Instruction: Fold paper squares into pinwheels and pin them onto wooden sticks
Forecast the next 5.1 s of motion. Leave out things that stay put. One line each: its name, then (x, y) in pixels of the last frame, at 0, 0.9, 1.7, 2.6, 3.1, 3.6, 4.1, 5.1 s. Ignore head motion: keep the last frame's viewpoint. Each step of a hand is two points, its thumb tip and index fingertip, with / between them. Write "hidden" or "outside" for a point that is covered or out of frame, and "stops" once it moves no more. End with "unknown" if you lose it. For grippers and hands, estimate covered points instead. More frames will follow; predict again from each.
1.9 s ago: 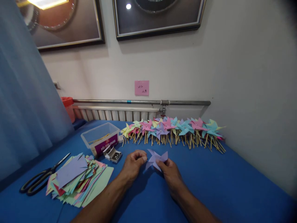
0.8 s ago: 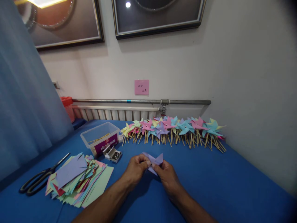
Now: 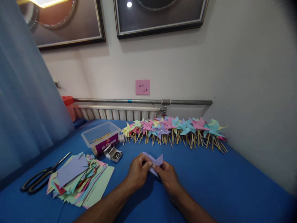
left hand: (150, 162)/(149, 166) (149, 162)/(149, 165) (150, 162)/(149, 166) (149, 163)/(150, 166) (150, 163)/(150, 163) (148, 158)/(147, 158) (155, 163)/(150, 165) (106, 125)/(106, 129)

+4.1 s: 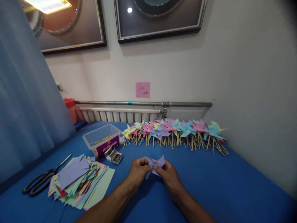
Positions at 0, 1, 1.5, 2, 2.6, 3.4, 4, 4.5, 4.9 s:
wooden stick: hidden hidden hidden hidden (143, 154) (150, 165) (150, 166) (150, 166) hidden
left hand: (155, 166)/(151, 167) (107, 127)/(107, 131) unknown
right hand: (153, 164)/(154, 162) (155, 163)/(155, 162) (154, 163)/(155, 162) (154, 163)/(155, 161) (157, 161)/(158, 159) stops

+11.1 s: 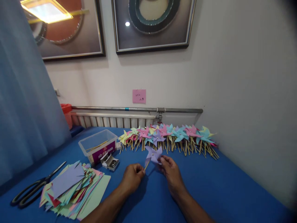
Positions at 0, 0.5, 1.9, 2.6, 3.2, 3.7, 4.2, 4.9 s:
purple paper pinwheel: (154, 155) (148, 150) (152, 151) (149, 149) (149, 150) (149, 148) (149, 149) (145, 147)
small metal pin: (154, 154) (148, 149) (152, 151) (149, 149) hidden hidden hidden hidden
left hand: (144, 172)/(144, 175) (146, 167)/(142, 171) (145, 170)/(143, 173) (147, 167)/(143, 171) (152, 169)/(146, 174) (151, 170)/(145, 173) (152, 170)/(145, 174) (150, 167)/(145, 172)
right hand: (160, 157)/(160, 157) (150, 168)/(148, 169) (160, 159)/(160, 150) (155, 162)/(154, 168) (149, 168)/(151, 176) (147, 170)/(148, 177) (147, 170)/(149, 177) (146, 173)/(148, 178)

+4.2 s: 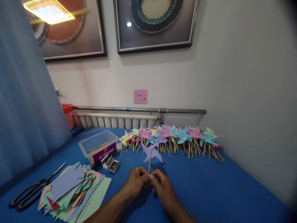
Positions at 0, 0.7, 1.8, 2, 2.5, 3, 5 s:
purple paper pinwheel: (151, 151) (146, 150) (149, 152) (163, 137) (175, 133) stops
wooden stick: (149, 165) (147, 165) (150, 168) (166, 154) hidden hidden hidden
purple paper square with slits: (68, 181) (68, 181) (68, 181) (68, 181) (68, 181) (68, 181) (89, 165)
left hand: (154, 174)/(147, 178) (152, 170)/(146, 175) (153, 172)/(148, 177) (151, 175)/(148, 179) (151, 179)/(151, 184) (151, 181)/(152, 185) (85, 174)/(86, 168)
right hand: (148, 173)/(151, 181) (148, 176)/(150, 182) (152, 179)/(152, 184) (167, 162)/(166, 167) (176, 149)/(176, 153) (175, 151)/(175, 154) (147, 174)/(152, 185)

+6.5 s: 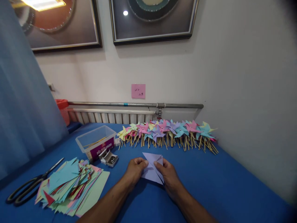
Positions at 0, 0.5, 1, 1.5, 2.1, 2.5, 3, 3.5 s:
left hand: (151, 160)/(147, 165) (150, 160)/(145, 165) (151, 161)/(145, 166) (151, 165)/(145, 166) (151, 167)/(146, 168) (151, 165)/(146, 168) (152, 162)/(145, 167) (148, 161)/(144, 169)

